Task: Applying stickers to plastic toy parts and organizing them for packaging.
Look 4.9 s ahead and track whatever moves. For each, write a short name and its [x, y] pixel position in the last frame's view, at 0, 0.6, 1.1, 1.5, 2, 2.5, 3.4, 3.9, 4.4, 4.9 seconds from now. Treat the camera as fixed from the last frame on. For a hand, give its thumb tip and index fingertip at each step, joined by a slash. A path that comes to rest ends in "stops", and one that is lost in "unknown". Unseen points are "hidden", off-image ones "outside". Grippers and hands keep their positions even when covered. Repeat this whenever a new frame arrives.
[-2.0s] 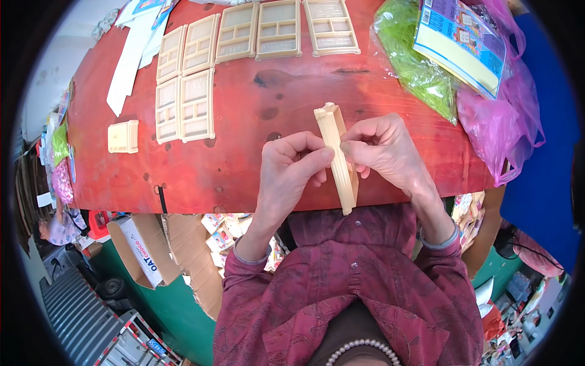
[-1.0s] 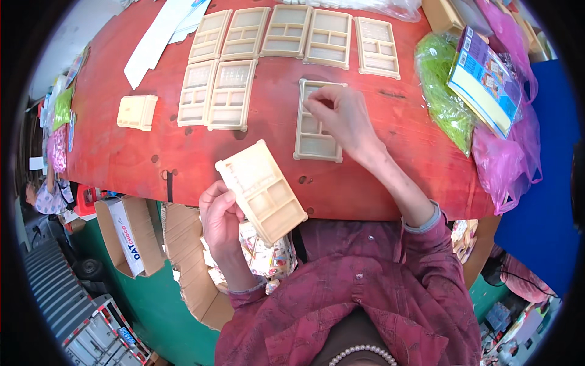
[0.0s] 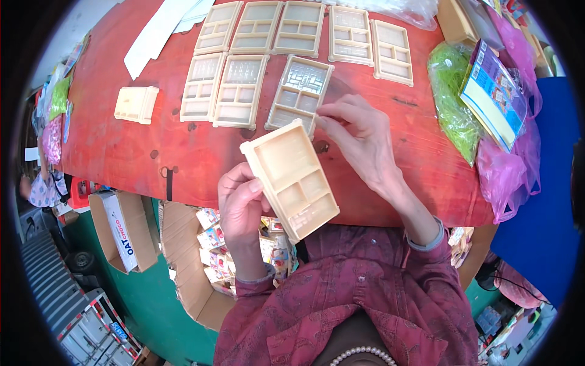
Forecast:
stack of beige plastic trays: [290, 180] [304, 178] [351, 159] [353, 164] [342, 168] [284, 183] [348, 166] [351, 172] [358, 182] [363, 181]
beige compartment tray: [300, 95] [286, 93] stops
beige compartment tray: hidden hidden hidden hidden [386, 159] [347, 107] [344, 103] stops
left hand: [253, 179]/[260, 181] [269, 175]/[273, 178] [345, 165]/[347, 170] [348, 163]/[348, 167] [319, 156]/[323, 160] [247, 176]/[253, 179] [335, 168]/[338, 174] [343, 169]/[342, 173] [347, 166]/[346, 175] [351, 168]/[352, 174]
right hand: [325, 120]/[322, 108] [326, 107]/[327, 99] [365, 170]/[362, 166] [367, 163]/[363, 165] [392, 143]/[387, 150] [354, 112]/[357, 111] [355, 174]/[354, 173] [365, 171]/[359, 172] [368, 169]/[360, 178] [374, 166]/[367, 176]

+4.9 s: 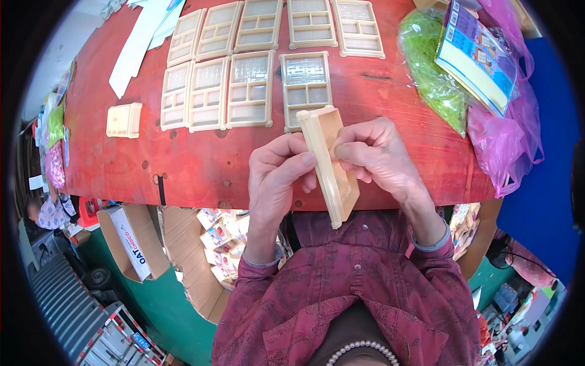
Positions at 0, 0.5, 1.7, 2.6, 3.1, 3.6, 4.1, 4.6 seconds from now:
stack of beige plastic trays: [327, 165] [324, 156] [304, 169] [277, 170] [274, 166] [283, 164] [287, 166] [291, 171]
beige compartment tray: hidden hidden [377, 128] [364, 93] [364, 107] [359, 92] [358, 91] [350, 93]
left hand: [311, 152]/[315, 159] [325, 155]/[324, 162] [278, 163]/[280, 167] [250, 164]/[254, 171] [245, 163]/[248, 169] [252, 161]/[255, 168] [256, 162]/[260, 168] [257, 163]/[262, 170]
right hand: [338, 148]/[333, 159] [337, 170]/[335, 161] [393, 122]/[396, 125] [363, 89]/[369, 94] [371, 121]/[370, 113] [372, 120]/[360, 96] [371, 118]/[356, 95] [364, 120]/[348, 97]

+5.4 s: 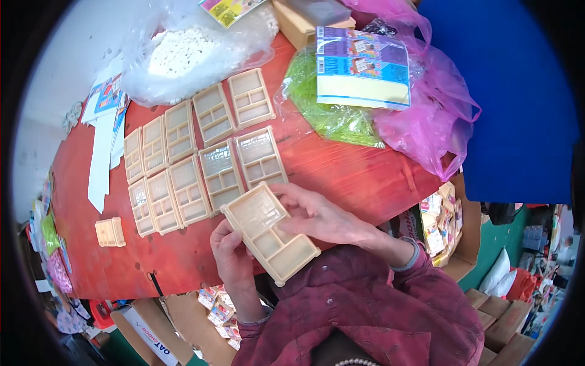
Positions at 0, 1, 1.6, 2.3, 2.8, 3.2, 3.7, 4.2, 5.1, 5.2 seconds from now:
stack of beige plastic trays: [270, 232] [348, 86] [247, 158] [130, 274] [122, 258] stops
stack of blue printed cards: [363, 69] [363, 69] [363, 69] [363, 69] [363, 69] [363, 69] [363, 69] [363, 70] [388, 38] [374, 43]
left hand: [234, 229]/[241, 228] [286, 210]/[294, 203] [254, 224]/[263, 211] [130, 274]/[130, 271] [135, 260]/[125, 266] [167, 216]/[158, 208] [241, 202]/[233, 186] [317, 129]/[315, 112] [329, 79]/[329, 76] [330, 81]/[330, 78]
right hand: [281, 226]/[266, 191] [357, 73]/[346, 78] [276, 123]/[277, 124] [273, 231]/[260, 211] [299, 226]/[292, 208] [304, 223]/[304, 210] [334, 202]/[332, 188] [402, 71]/[409, 58] [420, 56]/[413, 52] [406, 57]/[401, 55]

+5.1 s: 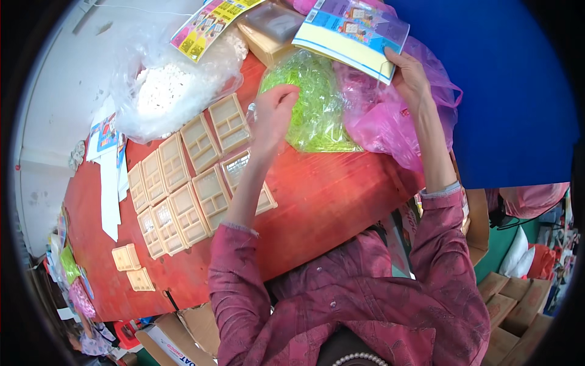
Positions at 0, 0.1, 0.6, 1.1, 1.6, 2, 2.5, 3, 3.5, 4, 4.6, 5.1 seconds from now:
stack of blue printed cards: [352, 37] [341, 44] [342, 48] [343, 47] [341, 47] [345, 51] [340, 60] stops
bunch of green plastic sticks: hidden hidden hidden hidden [266, 79] [269, 97] [263, 191] [223, 237] [210, 258] [211, 266] stops
small green plastic stick: hidden hidden hidden hidden hidden hidden hidden [260, 236] [260, 236] [256, 235] [240, 228] [224, 216]
left hand: [294, 94]/[295, 90] [297, 94]/[298, 91] [297, 100]/[293, 83] [296, 96]/[299, 88] [268, 74]/[265, 70] [262, 88]/[261, 82] [248, 188]/[251, 173] [211, 229]/[216, 214] [197, 250]/[204, 233] [199, 260]/[199, 247] [203, 264]/[201, 253] [202, 263]/[201, 253]
right hand: [386, 48]/[381, 45] [374, 52]/[370, 50] [370, 60]/[367, 60] [369, 62]/[366, 62] [368, 60]/[365, 61] [380, 67]/[391, 60] [287, 179]/[285, 177] [268, 192]/[269, 191] [268, 229]/[268, 224] [258, 240]/[259, 236] [245, 227]/[241, 225] [260, 248]/[260, 241]

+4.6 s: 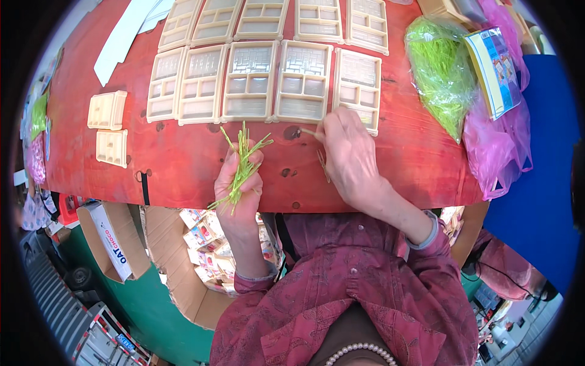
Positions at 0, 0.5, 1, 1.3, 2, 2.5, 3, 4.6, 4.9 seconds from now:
bunch of green plastic sticks: [242, 167] [244, 166] [237, 168] [233, 168] [230, 169] [253, 174] [244, 169] [191, 171] [190, 164]
small green plastic stick: [311, 134] [300, 108] stops
small green plastic stick: [324, 166] [322, 162] [316, 162] [314, 173] [281, 137] [244, 106] stops
small green plastic stick: hidden hidden hidden hidden hidden hidden [228, 80] hidden [196, 107]
left hand: [228, 156]/[234, 138] [229, 154]/[236, 139] [224, 159]/[229, 144] [220, 159]/[226, 143] [218, 161]/[219, 145] [246, 155]/[247, 145] [232, 158]/[237, 144] [179, 163]/[179, 153] [177, 153]/[179, 143]
right hand: [326, 136]/[327, 131] [326, 170]/[336, 163] [326, 172]/[329, 166] [314, 209]/[317, 182] [307, 146]/[297, 137] [248, 125]/[249, 116] [231, 72]/[231, 72] [167, 92]/[167, 85] [191, 118]/[196, 116]

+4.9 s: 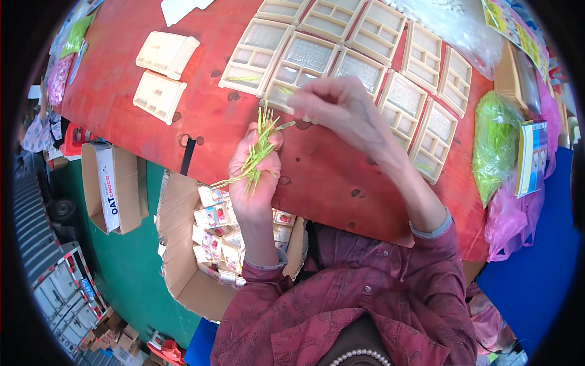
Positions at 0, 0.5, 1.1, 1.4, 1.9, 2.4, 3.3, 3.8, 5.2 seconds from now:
beige compartment tray: [331, 16] [331, 16] [331, 16] [331, 16] [331, 16] [331, 16] [331, 16] [330, 17] [339, 25]
bunch of green plastic sticks: [259, 151] [272, 143] [281, 151] [218, 180] [194, 189] [201, 171] [228, 153] stops
small green plastic stick: hidden [314, 117] [298, 15] [297, 7] outside outside outside hidden hidden
small green plastic stick: hidden hidden [234, 154] [234, 154] [237, 182] [267, 162] [312, 65] [335, 25] [335, 25]
left hand: [248, 134]/[252, 123] [261, 129]/[264, 121] [267, 140]/[271, 131] [206, 174]/[207, 159] [183, 184]/[184, 171] [193, 159]/[195, 148] [214, 143]/[224, 137] [214, 145]/[223, 137] [215, 148]/[218, 142]
right hand: [292, 107]/[293, 106] [338, 110]/[342, 115] [301, 10]/[311, 14] [294, 90]/[291, 83] [259, 200]/[258, 178] [289, 169]/[289, 162] outside outside outside

